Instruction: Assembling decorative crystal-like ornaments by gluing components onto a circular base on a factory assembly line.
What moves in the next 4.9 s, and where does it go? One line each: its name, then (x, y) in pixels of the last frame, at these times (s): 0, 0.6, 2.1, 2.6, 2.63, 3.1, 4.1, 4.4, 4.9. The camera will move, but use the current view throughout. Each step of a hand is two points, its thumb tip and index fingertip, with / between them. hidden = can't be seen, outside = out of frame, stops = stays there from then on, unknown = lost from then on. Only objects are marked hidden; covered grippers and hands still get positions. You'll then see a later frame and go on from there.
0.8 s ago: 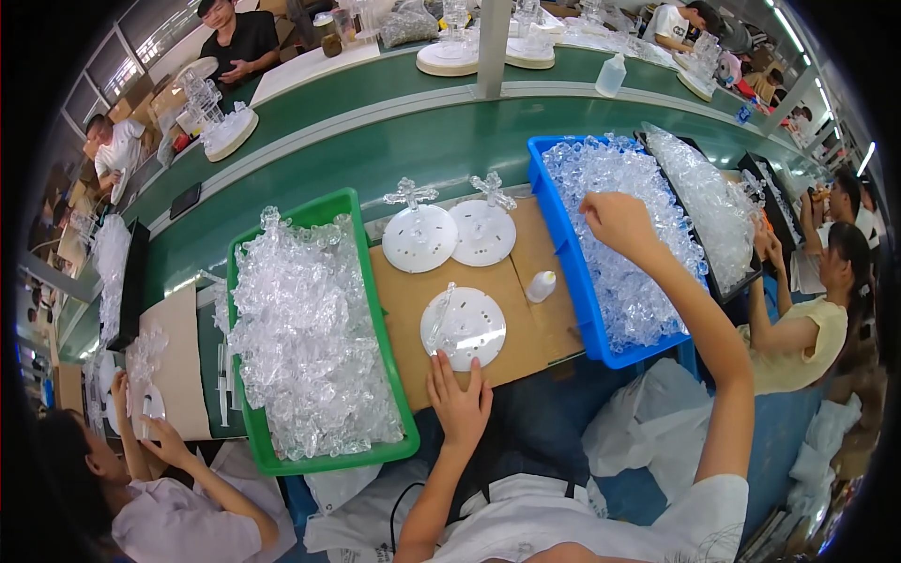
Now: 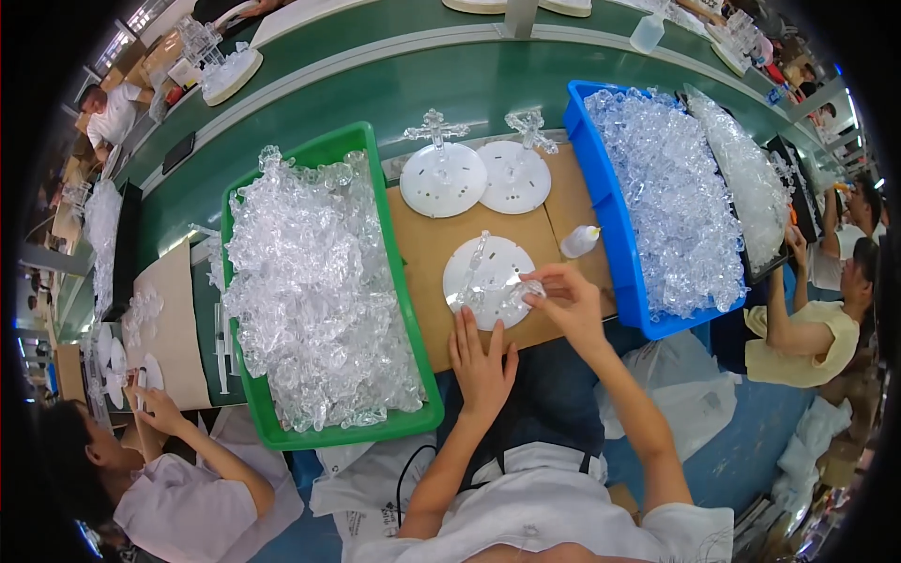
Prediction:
white round base with crystal cross: (489, 281) (489, 281) (492, 279) (493, 278) (494, 278) (514, 270) stops
small glue bottle with yellow nozzle: (580, 241) (580, 241) (554, 341) (549, 348) (549, 348) (579, 323) (564, 341) stops
small clear crystal piece: (518, 298) (511, 302) (504, 294) (505, 293) (506, 293) (529, 274) stops
left hand: (511, 345)/(497, 321) (508, 348)/(495, 314) (494, 338)/(493, 308) (494, 340)/(493, 308) (494, 340)/(493, 307) (528, 341)/(522, 305) (519, 333)/(524, 296) (518, 336)/(525, 296) (504, 346)/(498, 313)
right hand: (528, 302)/(532, 277) (514, 310)/(517, 289) (533, 354)/(545, 330) (529, 362)/(541, 334) (529, 363)/(540, 334) (557, 337)/(568, 310) (543, 358)/(556, 325) stops

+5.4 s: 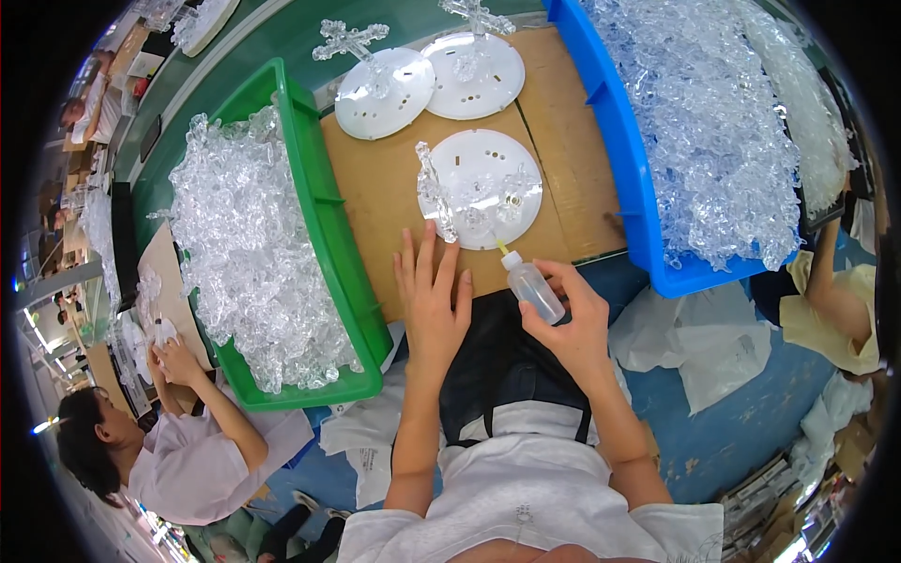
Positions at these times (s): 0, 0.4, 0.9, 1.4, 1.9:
small glue bottle with yellow nozzle: (534, 289) (527, 294) (520, 298) (525, 298) (515, 296)
right hand: (527, 303)/(540, 262) (523, 308)/(534, 269) (512, 311)/(526, 274) (518, 311)/(531, 273) (508, 311)/(521, 272)

